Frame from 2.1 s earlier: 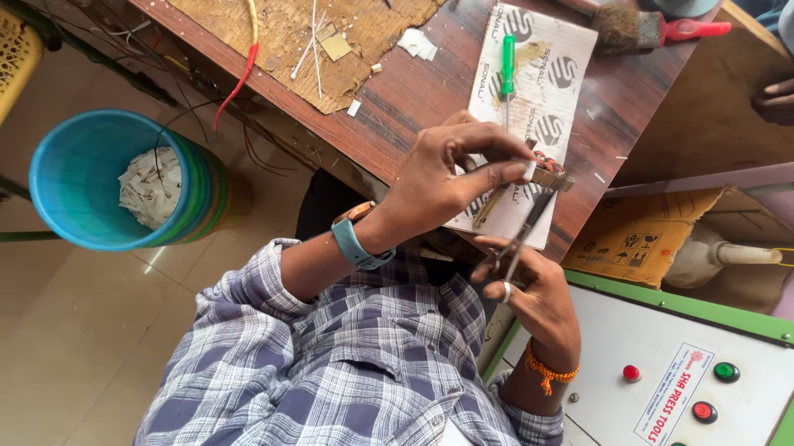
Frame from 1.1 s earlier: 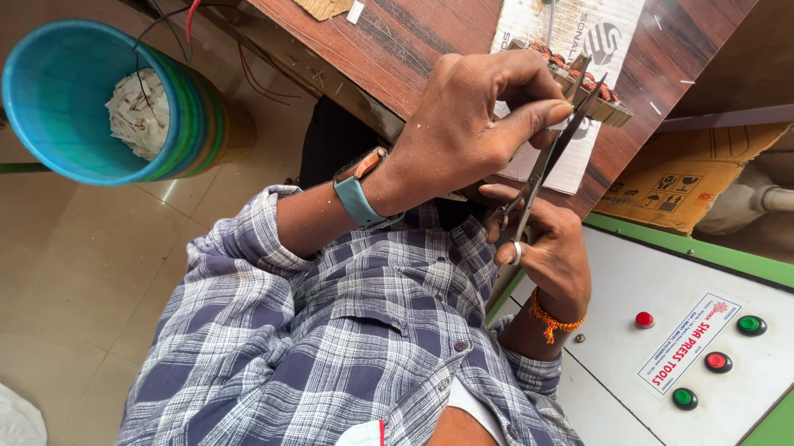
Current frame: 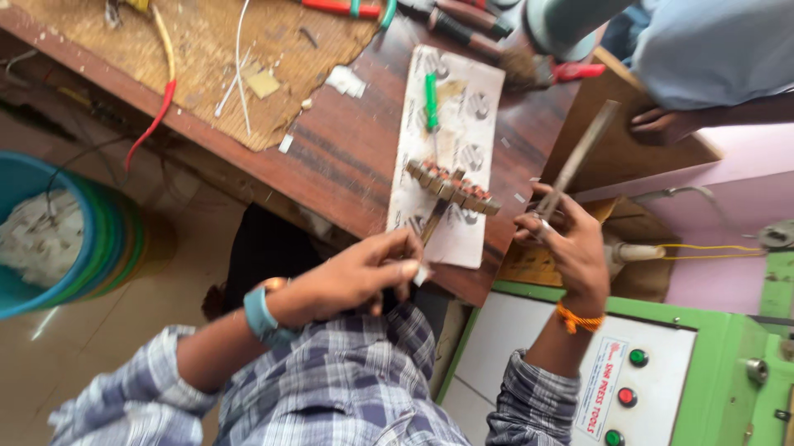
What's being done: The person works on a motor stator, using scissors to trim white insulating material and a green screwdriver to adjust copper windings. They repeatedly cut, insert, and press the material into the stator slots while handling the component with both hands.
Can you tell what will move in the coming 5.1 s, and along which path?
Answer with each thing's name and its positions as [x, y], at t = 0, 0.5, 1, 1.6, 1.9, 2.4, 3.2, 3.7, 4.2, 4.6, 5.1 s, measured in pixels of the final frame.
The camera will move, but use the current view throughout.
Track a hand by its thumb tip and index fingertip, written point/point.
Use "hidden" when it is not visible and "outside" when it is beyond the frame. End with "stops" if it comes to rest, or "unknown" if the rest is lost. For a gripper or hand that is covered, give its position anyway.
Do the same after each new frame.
steel scissors: [568, 171] [506, 147] stops
small white insulation paper piece: [421, 274] [423, 288] [430, 248] [451, 251] [454, 253] [455, 257] [457, 261] [472, 271] [465, 265] [451, 263] [468, 280]
left hand: [415, 264]/[415, 266] [415, 285]/[417, 279] [421, 250]/[422, 244] [441, 248]/[444, 241] [445, 255]/[447, 246] [451, 259]/[450, 253] [452, 259]/[454, 256] [472, 278]/[475, 265] [461, 272]/[465, 263] [448, 269]/[449, 260] [460, 282]/[464, 273]
right hand: [529, 219]/[535, 193] [540, 173]/[531, 149] [454, 257]/[457, 239] [467, 258]/[473, 246] [458, 254]/[466, 246] [455, 259]/[461, 256] [462, 253]/[460, 242] [480, 280]/[476, 267] [461, 265]/[473, 259] [450, 266]/[460, 260] [462, 277]/[480, 276]

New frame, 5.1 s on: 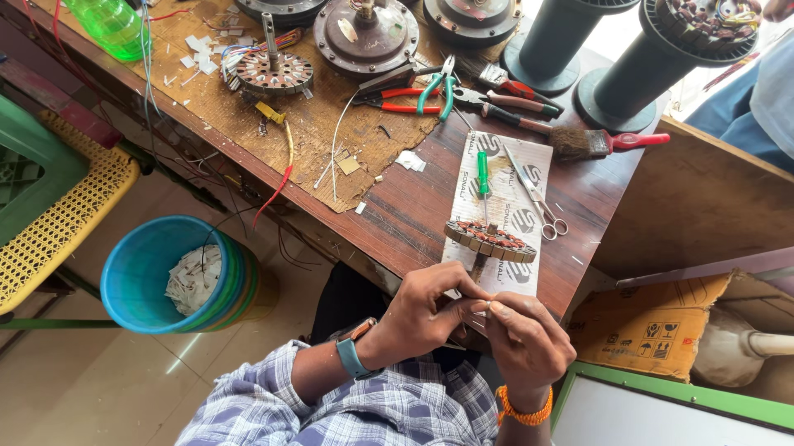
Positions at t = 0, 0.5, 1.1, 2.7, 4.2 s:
small white insulation paper piece: [488, 305] [496, 299] [512, 324] hidden [501, 363]
left hand: [479, 305]/[482, 297] [488, 302]/[487, 294] [500, 334]/[496, 316] [478, 362]/[495, 342] [490, 371]/[497, 342]
right hand: [486, 305]/[499, 303] [505, 295]/[504, 295] [526, 326]/[538, 322] [686, 414]/[683, 402] [508, 357]/[506, 361]

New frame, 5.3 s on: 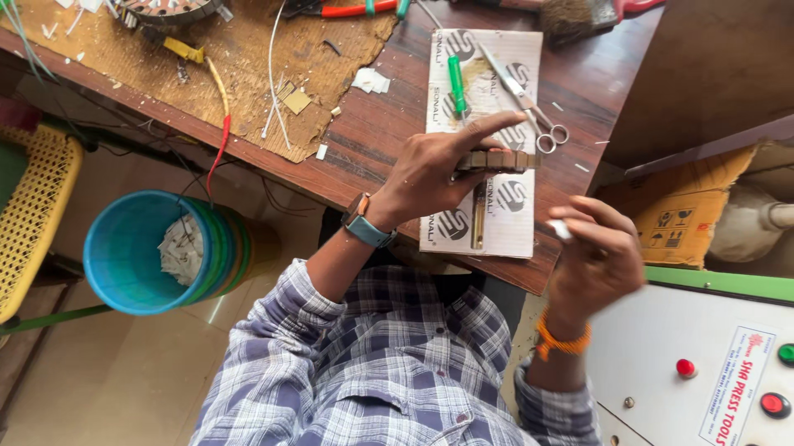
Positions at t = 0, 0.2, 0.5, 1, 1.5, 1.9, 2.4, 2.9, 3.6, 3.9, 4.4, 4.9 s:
motor stator with copper windings and shaft: [489, 159] [497, 162] [499, 153] [476, 146] [464, 156] [478, 157] [500, 155] [484, 150] [475, 150] [472, 152] [469, 157] [463, 167]
small white insulation paper piece: [560, 229] [529, 170] [523, 166] [517, 164] [516, 166] [515, 172] [534, 168] [520, 171] [514, 176] [509, 177] hidden hidden
left hand: [489, 179]/[510, 122] [500, 179]/[516, 135] [503, 174]/[515, 132] [497, 169]/[508, 136] [497, 181]/[509, 131] [498, 177]/[503, 147] [501, 183]/[496, 162] [503, 181]/[491, 164] [508, 184]/[484, 169] [507, 185]/[482, 171] [503, 185]/[483, 171] [491, 195]/[483, 172]
right hand: [567, 218]/[579, 224] [534, 171]/[545, 169] [533, 169]/[537, 165] [527, 163]/[533, 161] [529, 164]/[531, 167] [532, 173]/[534, 167] [547, 169]/[550, 169] [532, 173]/[532, 170] [527, 180]/[524, 175] [526, 181]/[519, 175] [522, 187]/[511, 176] [510, 189]/[501, 183]

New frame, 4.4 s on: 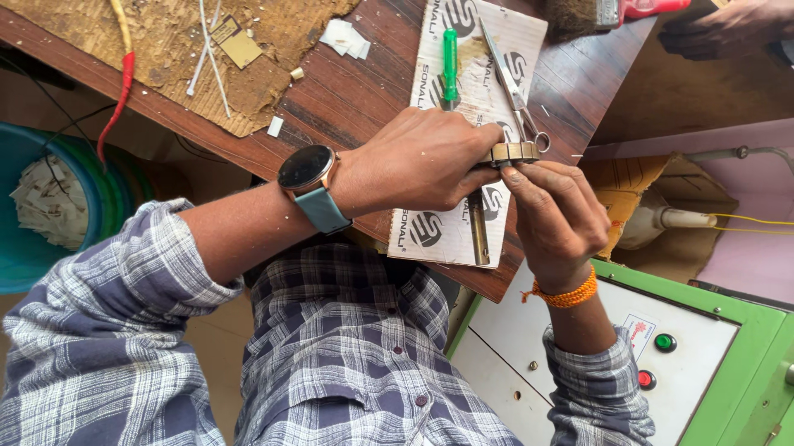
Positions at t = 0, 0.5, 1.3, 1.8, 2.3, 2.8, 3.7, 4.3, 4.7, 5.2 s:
motor stator with copper windings and shaft: [504, 154] [495, 153] [459, 185] [462, 197] [469, 198] [469, 205] [462, 199] [468, 176] [461, 155] [465, 168]
green-handled screwdriver: [449, 73] [449, 73] [449, 73] [449, 73] [449, 73] [449, 73] [449, 73] [449, 73] [452, 30] [644, 204]
left hand: [496, 173]/[473, 152] [477, 180]/[471, 152] [468, 209]/[461, 163] [469, 218]/[467, 177] [474, 220]/[475, 178] [476, 227]/[475, 185] [468, 220]/[466, 189] [456, 198]/[464, 158] [446, 181]/[452, 144] [475, 199]/[477, 150]
right hand: [516, 178]/[511, 166] [501, 177]/[496, 171] [463, 211]/[489, 166] [464, 207]/[497, 175] [471, 205]/[509, 171] [482, 206]/[502, 189] [481, 214]/[502, 185] [554, 190]/[531, 154] [434, 49]/[455, 10] [623, 203]/[653, 188]

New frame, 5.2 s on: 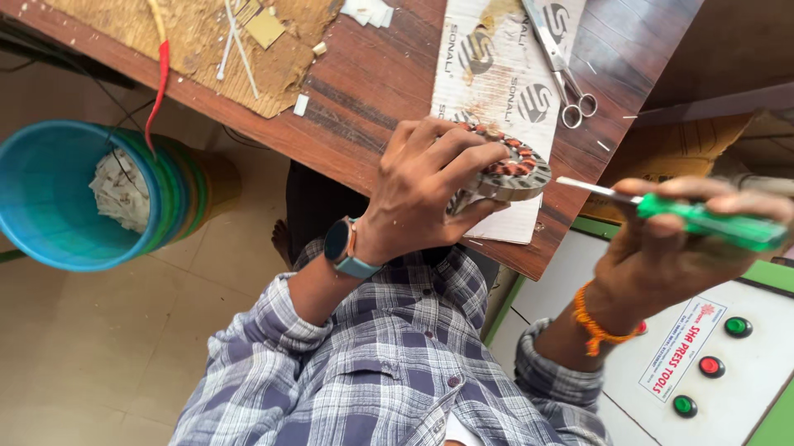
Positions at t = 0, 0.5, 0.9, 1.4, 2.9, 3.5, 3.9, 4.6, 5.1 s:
motor stator with copper windings and shaft: [499, 164] [499, 163] [502, 158] [512, 164] [530, 163] [544, 114] [518, 109] stops
green-handled screwdriver: [695, 218] [695, 235] [675, 223] [660, 224] [571, 48] [525, 52] stops
folded white paper scrap: [300, 105] [300, 105] [300, 105] [300, 105] [300, 105] [300, 105] hidden hidden [319, 145]
left hand: [504, 203]/[502, 155] [511, 195]/[508, 162] [514, 199]/[517, 161] [516, 195]/[536, 161] [511, 221]/[562, 168] [512, 152]/[537, 116] [395, 43]/outside [386, 109]/[363, 68] [341, 176]/[326, 144]
right hand: [672, 213]/[714, 191] [672, 240]/[705, 217] [645, 237]/[675, 206] [627, 215]/[688, 201] [580, 100]/[587, 81] [576, 132]/[584, 113] [601, 132]/[599, 119] [586, 134]/[581, 126] [600, 144]/[595, 133]

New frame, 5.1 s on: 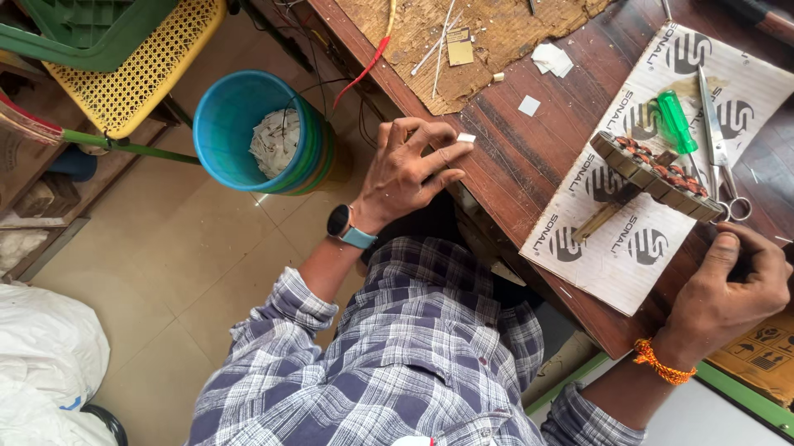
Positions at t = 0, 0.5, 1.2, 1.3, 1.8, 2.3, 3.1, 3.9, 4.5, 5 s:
steel scissors: [718, 155] [718, 155] [737, 235] [733, 258] [673, 369] [603, 314] [716, 374] [748, 380] [650, 336] [621, 324]
small white insulation paper piece: [528, 105] [504, 119] [443, 156] [463, 166] [616, 279] [635, 286] [612, 277] [657, 283] [660, 297] [661, 302]
folded white paper scrap: [466, 139] [483, 124] [507, 102] stops
left hand: [466, 175]/[468, 143] [514, 177]/[508, 121] [443, 161]/[434, 136] [459, 168]/[462, 151] [604, 270]/[619, 263] [629, 277]/[631, 273] [607, 274]/[618, 260] [647, 274]/[663, 268] [654, 283]/[663, 282] [666, 287]/[670, 282]
right hand: [724, 247]/[721, 234] [711, 241]/[715, 232] [711, 294]/[752, 272] [704, 304]/[756, 279] [598, 393]/[605, 350] [535, 375]/[537, 329] [620, 397]/[614, 333] [657, 378]/[661, 346] [571, 376]/[569, 315] [546, 377]/[551, 321]

